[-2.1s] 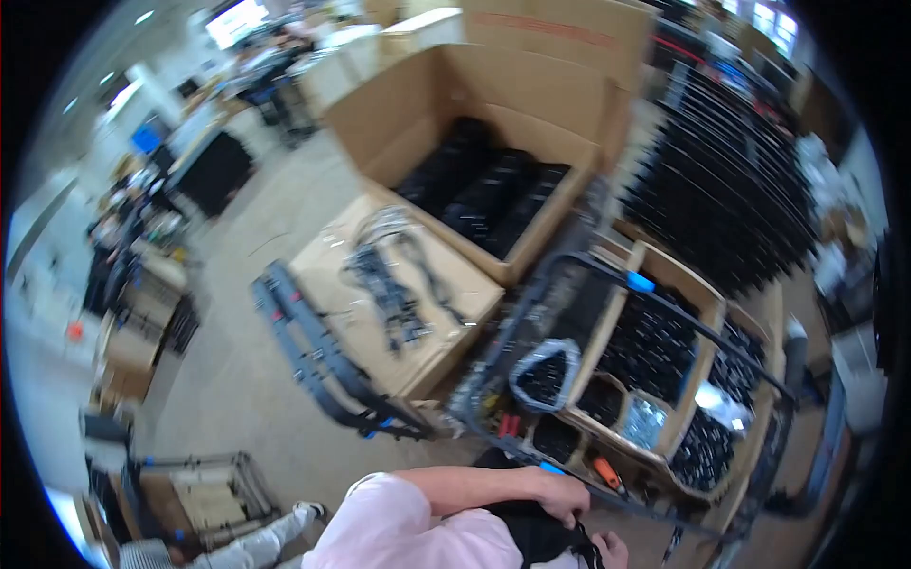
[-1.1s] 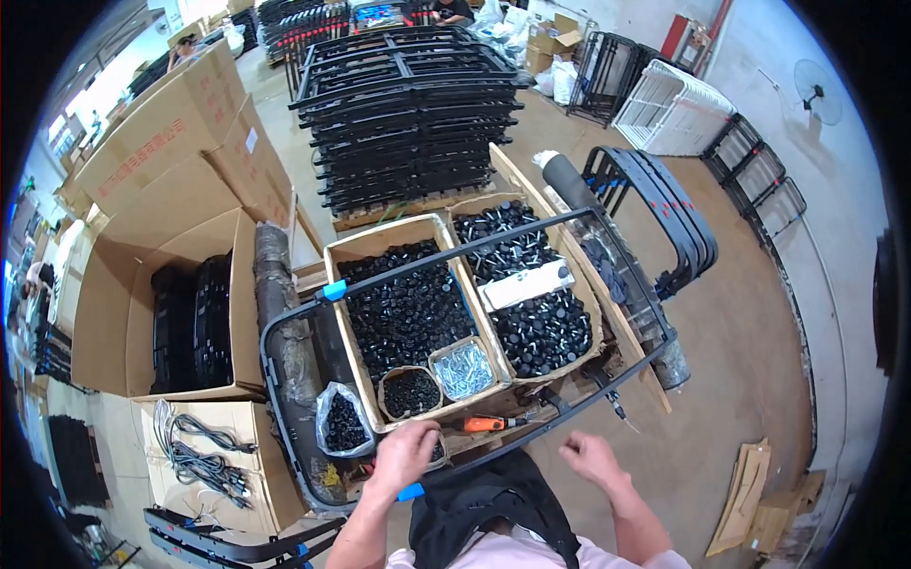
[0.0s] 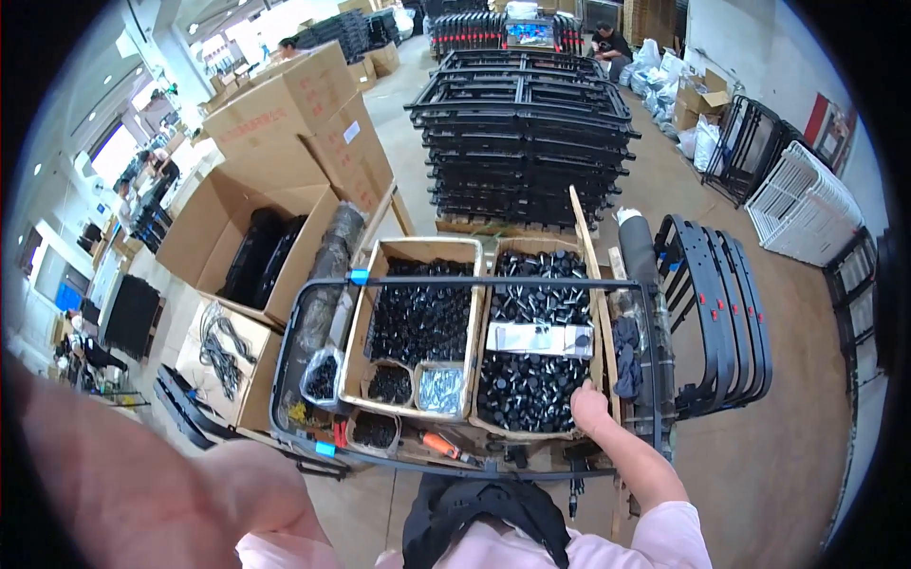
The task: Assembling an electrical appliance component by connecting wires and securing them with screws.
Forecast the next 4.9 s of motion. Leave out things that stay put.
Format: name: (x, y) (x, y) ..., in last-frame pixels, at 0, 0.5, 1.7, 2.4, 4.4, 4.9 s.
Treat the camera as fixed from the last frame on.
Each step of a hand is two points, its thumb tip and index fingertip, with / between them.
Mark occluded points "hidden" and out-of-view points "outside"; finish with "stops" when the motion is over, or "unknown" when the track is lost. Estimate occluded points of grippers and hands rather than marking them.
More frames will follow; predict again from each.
left hand: (128, 390)/(91, 323) (133, 327)/(92, 254) unknown
right hand: (578, 407)/(583, 399) (594, 412)/(593, 401) (574, 419)/(578, 405) (564, 419)/(568, 406) unknown

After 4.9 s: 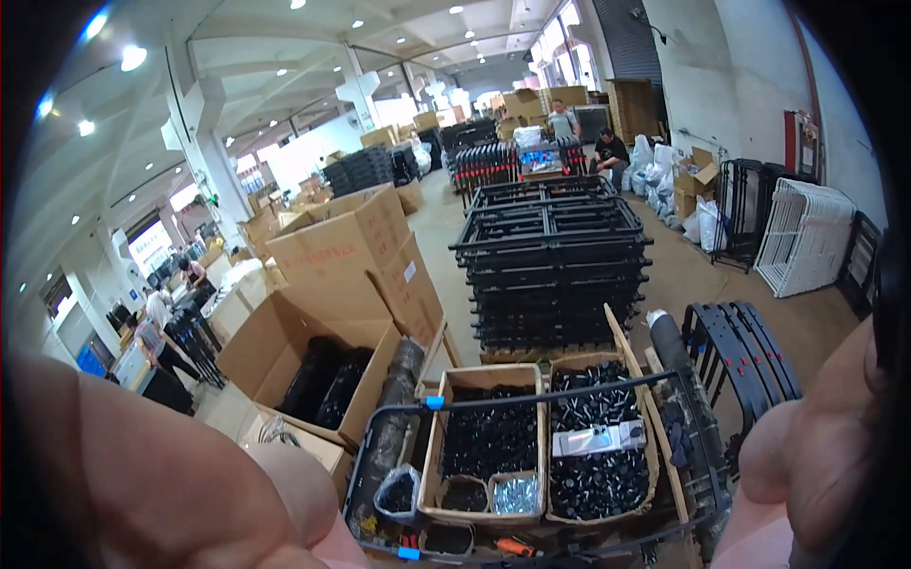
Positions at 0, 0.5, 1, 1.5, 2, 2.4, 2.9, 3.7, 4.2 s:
black round leveling foot with threaded stem: hidden hidden hidden hidden hidden hidden (611, 481) (660, 368) (674, 374)
black round leveling foot with threaded stem: hidden hidden hidden hidden hidden hidden (639, 481) (682, 528) (700, 522)
left hand: (213, 510)/(109, 386) (295, 496)/(194, 373) (304, 506)/(241, 404) (447, 494)/(390, 371) (575, 530)/(575, 524) (602, 508)/(605, 497) (608, 481)/(611, 480) (663, 371)/(661, 363) (671, 380)/(677, 370)

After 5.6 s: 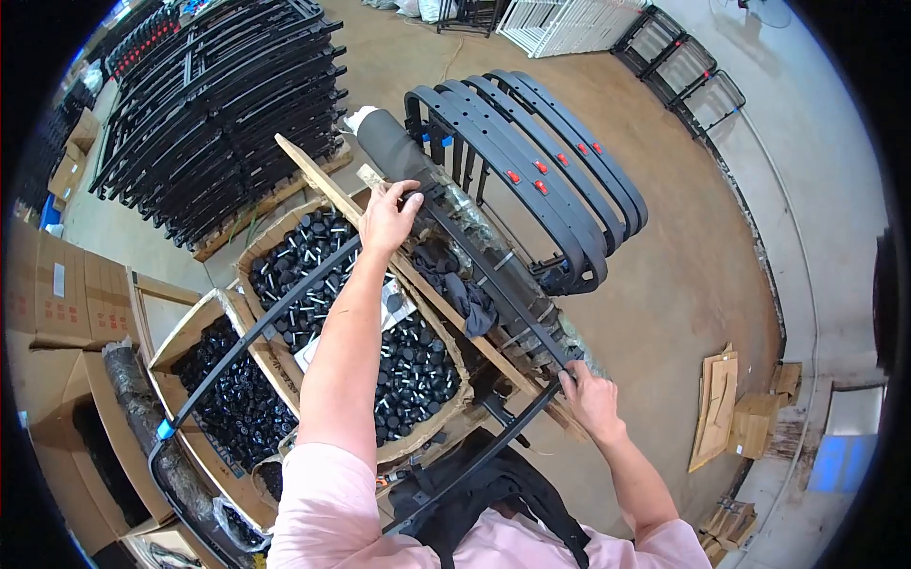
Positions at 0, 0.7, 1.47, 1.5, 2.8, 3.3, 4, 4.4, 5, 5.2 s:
black round leveling foot with threaded stem: (569, 371) (561, 381) (562, 381) (559, 383) (553, 383) (562, 381) stops
left hand: (412, 198)/(413, 184) (407, 199)/(406, 187) (412, 197)/(410, 184) (412, 197)/(410, 184) (406, 203)/(406, 188) (410, 194)/(379, 164) (335, 191)/(310, 186) (419, 201)/(404, 194) (417, 198)/(400, 189) (413, 190)/(396, 187)
right hand: (563, 380)/(573, 371) (564, 380)/(584, 383) (567, 390)/(586, 382) (565, 391)/(584, 384) (566, 389)/(573, 374) (565, 377)/(583, 377) (557, 379)/(576, 380) (558, 378)/(575, 378) (558, 378)/(577, 380) (584, 366)/(592, 378)

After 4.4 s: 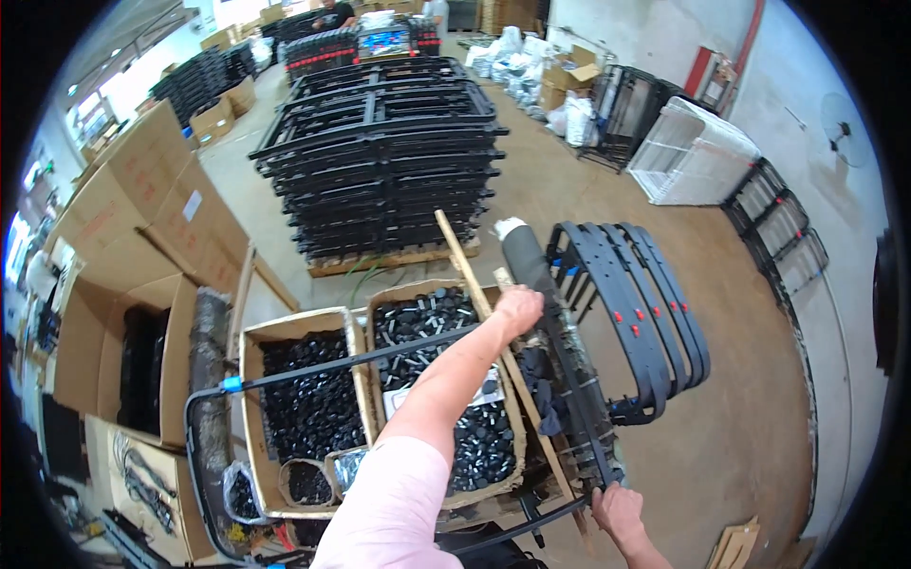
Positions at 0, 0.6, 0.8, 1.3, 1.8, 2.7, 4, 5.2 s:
left hand: (539, 315)/(530, 306) (539, 313)/(528, 301) (539, 306)/(527, 298) (444, 395)/(441, 388) (451, 353)/(450, 352) (427, 535)/(424, 523) (383, 564)/(376, 546) outside/(401, 551)
right hand: (596, 494)/(610, 499) (597, 493)/(612, 499) (621, 488)/(624, 502) (599, 507)/(604, 508) (577, 536)/(585, 536) (458, 375)/(453, 370) (361, 341)/(361, 334) (341, 344)/(343, 335)

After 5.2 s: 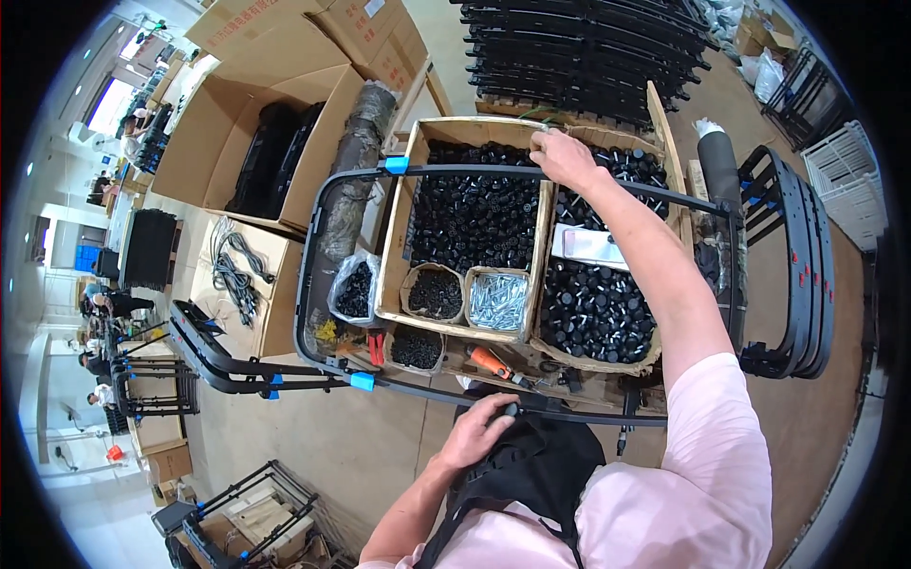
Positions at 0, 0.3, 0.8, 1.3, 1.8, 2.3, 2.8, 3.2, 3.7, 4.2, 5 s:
left hand: (508, 420)/(511, 397) (512, 428)/(519, 405) (517, 424)/(527, 404) (524, 413)/(531, 397) (540, 399)/(544, 388) (557, 393)/(562, 376) (555, 395)/(560, 374) (538, 393)/(543, 377) (536, 395)/(546, 380) (535, 407)/(538, 389) (538, 414)/(536, 393)
right hand: (535, 155)/(537, 149) (537, 161)/(545, 156) (545, 161)/(549, 154) (563, 167)/(562, 154) (552, 151)/(566, 148) (550, 150)/(560, 131) (566, 159)/(573, 142) (569, 162)/(571, 145) (556, 147)/(568, 133) (547, 154)/(567, 142) (564, 168)/(574, 148)

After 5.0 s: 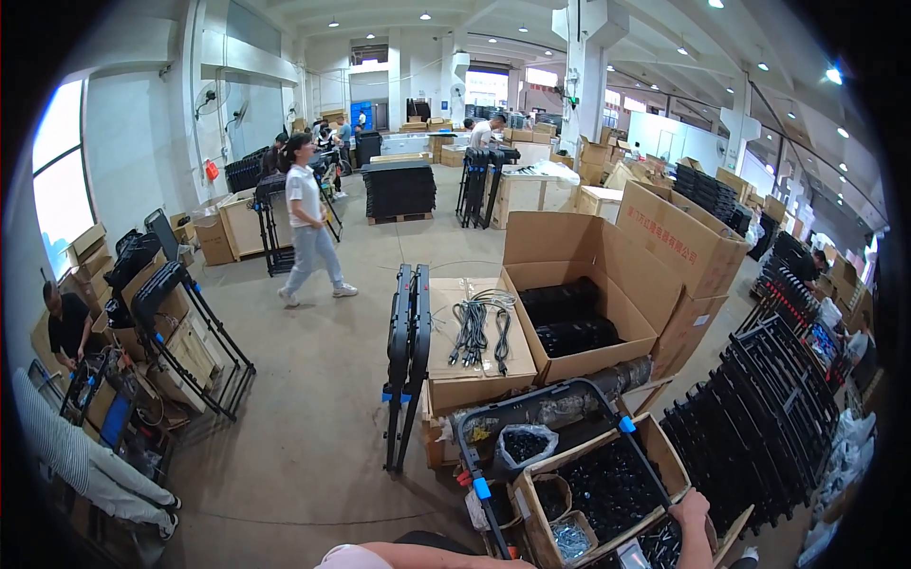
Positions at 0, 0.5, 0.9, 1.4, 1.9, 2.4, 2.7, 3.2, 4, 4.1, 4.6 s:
black metal U-shaped frame with blue clips: (592, 512) (592, 512) (592, 512) (592, 512) (592, 512) (592, 512) (592, 512) (592, 512) (584, 506) (583, 503) (578, 482)
left hand: outside outside outside outside outside outside outside outside (439, 450)/(438, 450) (453, 441)/(452, 447) (465, 436)/(463, 442)
right hand: (670, 514)/(685, 508) (675, 527)/(686, 518) (682, 517)/(687, 513) (684, 512)/(685, 512) (681, 519)/(682, 519) (678, 519)/(679, 519) (676, 513)/(681, 509) (669, 509)/(681, 505) outside outside outside

